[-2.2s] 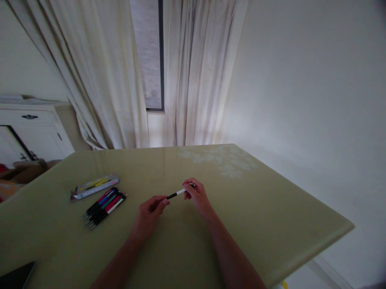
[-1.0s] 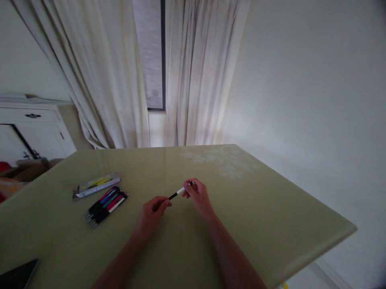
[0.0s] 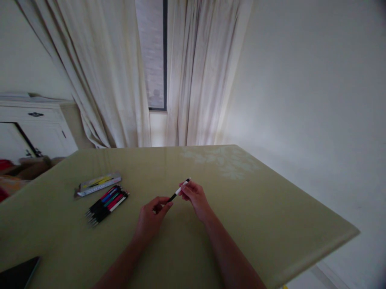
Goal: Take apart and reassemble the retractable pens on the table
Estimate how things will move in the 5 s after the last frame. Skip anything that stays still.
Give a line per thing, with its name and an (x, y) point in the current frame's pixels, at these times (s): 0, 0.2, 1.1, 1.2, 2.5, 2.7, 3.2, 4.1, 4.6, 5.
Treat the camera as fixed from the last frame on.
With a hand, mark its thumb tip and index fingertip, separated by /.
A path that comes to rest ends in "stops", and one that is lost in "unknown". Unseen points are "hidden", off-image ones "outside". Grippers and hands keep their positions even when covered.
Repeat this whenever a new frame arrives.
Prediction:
white and black retractable pen: (177, 192) (189, 185) (208, 186) (211, 191) stops
white and black retractable pen (white barrel): (115, 206) (115, 206) (147, 196) (159, 201) (173, 194) (173, 195) (173, 196) (168, 199) (169, 199) (172, 199)
left hand: (172, 201)/(170, 201) (160, 195)/(160, 194) (147, 196)/(150, 195) (162, 198)/(164, 198) (166, 201)/(168, 198) (163, 200)/(165, 206) (167, 200)/(167, 204) (161, 200)/(162, 203) stops
right hand: (182, 185)/(180, 187) (192, 178)/(191, 184) (201, 183)/(202, 184) (183, 189)/(182, 193) (179, 186)/(177, 192) (178, 188)/(176, 193) (177, 188)/(175, 194) (173, 198)/(170, 196) (174, 199)/(172, 195) (176, 198)/(174, 196)

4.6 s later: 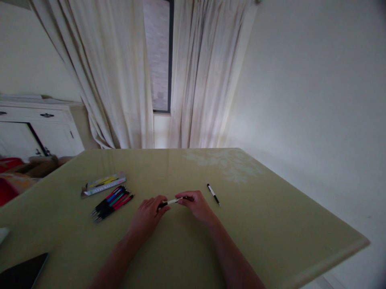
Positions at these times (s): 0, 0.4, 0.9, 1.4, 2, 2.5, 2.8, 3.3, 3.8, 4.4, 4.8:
white and black retractable pen (white barrel): (173, 201) (175, 201) (185, 191) (191, 189) (192, 195) stops
black pen grip section: hidden hidden (156, 201) (158, 202) (160, 204) (163, 205) (164, 206) (164, 203) (163, 205) stops
thin pen ink refill: hidden hidden (162, 198) (163, 200) (165, 201) (171, 205) (172, 202) (175, 198) (179, 198) (171, 207) (171, 206)
left hand: (165, 204)/(166, 205) (166, 204)/(168, 206) (158, 202)/(162, 201) (161, 202)/(163, 202) (163, 204)/(165, 204) (167, 206)/(171, 206) (166, 206)/(170, 205) (166, 203)/(169, 203) (160, 200)/(162, 202) (167, 204)/(168, 208) (169, 204)/(169, 208)
right hand: (177, 201)/(175, 198) (179, 200)/(177, 199) (187, 193)/(187, 191) (192, 191)/(194, 190) (193, 195)/(194, 196) (178, 199)/(178, 201) (180, 200)/(179, 201) (184, 193)/(184, 197) (186, 189)/(189, 193) (171, 204)/(171, 204) (175, 206)/(174, 206)

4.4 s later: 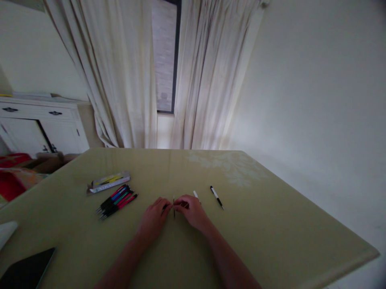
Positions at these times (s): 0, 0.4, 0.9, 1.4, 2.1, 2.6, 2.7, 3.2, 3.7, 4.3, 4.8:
black pen grip section: (165, 207) (165, 207) hidden hidden (171, 200) (182, 198) (185, 196) (191, 199) (190, 202) hidden hidden
left hand: (170, 204)/(171, 209) (172, 205)/(172, 209) (170, 208)/(174, 203) (166, 208)/(175, 202) (172, 201)/(173, 197) (175, 203)/(177, 201) (173, 202)/(176, 202) (173, 205)/(175, 206) (171, 203)/(172, 206) (167, 212)/(179, 209) (171, 209)/(173, 213)
right hand: (174, 204)/(174, 205) (178, 206)/(177, 206) (183, 205)/(184, 206) (183, 203)/(185, 202) (177, 200)/(178, 203) (183, 195)/(183, 199) (187, 194)/(187, 198) (191, 196)/(191, 198) (200, 187)/(199, 189) (187, 197)/(187, 198) (183, 204)/(181, 204)

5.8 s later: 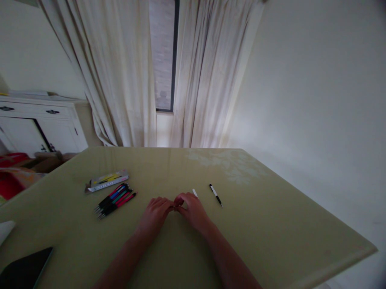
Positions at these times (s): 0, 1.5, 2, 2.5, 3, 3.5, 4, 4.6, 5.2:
white and black retractable pen (white barrel): (195, 193) (195, 193) (195, 193) (195, 193) (195, 193) (194, 194) (193, 194) (187, 192) (193, 187)
black pen grip section: hidden (179, 209) (173, 204) (174, 205) (172, 205) (172, 204) (167, 204) (161, 201) (168, 192)
thin pen ink refill: (173, 206) (186, 184) (185, 185) (184, 187) (179, 193) (177, 198) (174, 197) (167, 194) (171, 187)
left hand: (172, 207)/(175, 208) (174, 208)/(181, 208) (175, 205)/(177, 198) (177, 206)/(178, 205) (177, 206)/(177, 206) (177, 205)/(176, 203) (171, 201)/(175, 197) (166, 198)/(168, 196) (174, 190)/(174, 190)
right hand: (175, 207)/(174, 204) (185, 190)/(184, 192) (182, 193)/(182, 192) (178, 196)/(180, 195) (176, 201)/(177, 201) (188, 188)/(185, 194) (194, 196)/(194, 197) (186, 193)/(188, 191) (189, 187)/(189, 187)

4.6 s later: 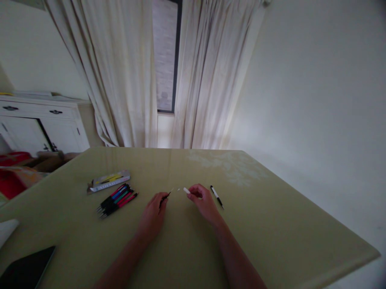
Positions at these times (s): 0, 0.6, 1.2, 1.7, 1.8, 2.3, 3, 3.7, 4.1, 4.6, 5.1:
white and black retractable pen (white barrel): (189, 193) (193, 188) (182, 196) (174, 205) (174, 205) (174, 204) (175, 203) (177, 201) (177, 203) (175, 205) (178, 207)
black pen grip section: (162, 201) (169, 192) (161, 197) (155, 205) (156, 205) (153, 204) (155, 205) hidden hidden hidden hidden
left hand: (167, 199)/(170, 197) (175, 190)/(175, 191) (175, 191)/(171, 193) (168, 198)/(168, 198) (169, 199)/(170, 199) (169, 199)/(168, 198) (167, 197)/(168, 194) (168, 203)/(173, 201) (170, 205)/(174, 201) (171, 205)/(171, 202) (174, 208)/(176, 206)
right hand: (187, 194)/(189, 192) (190, 188)/(190, 188) (178, 196)/(180, 196) (170, 208)/(172, 206) (170, 208)/(172, 206) (171, 208)/(173, 205) (172, 206)/(174, 204) (176, 204)/(175, 200) (178, 203)/(175, 202) (175, 205)/(173, 205) (178, 200)/(176, 207)

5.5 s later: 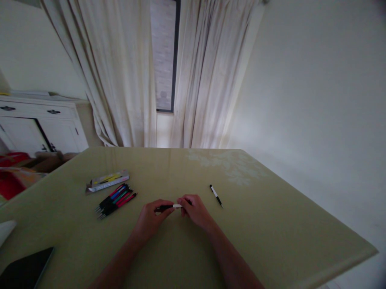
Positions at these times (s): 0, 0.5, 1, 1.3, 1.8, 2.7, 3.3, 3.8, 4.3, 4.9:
white and black retractable pen (white barrel): (177, 206) (177, 203) (177, 207) (178, 208) (181, 203) (181, 200) (182, 201) (182, 201) (182, 197) (186, 191)
right hand: (178, 198)/(180, 210) (178, 201)/(179, 204) (179, 199)/(184, 210) (179, 200)/(185, 211) (183, 194)/(189, 205) (185, 191)/(190, 202) (185, 190)/(190, 202) (185, 190)/(190, 202) (186, 187)/(186, 193) (188, 186)/(187, 192)

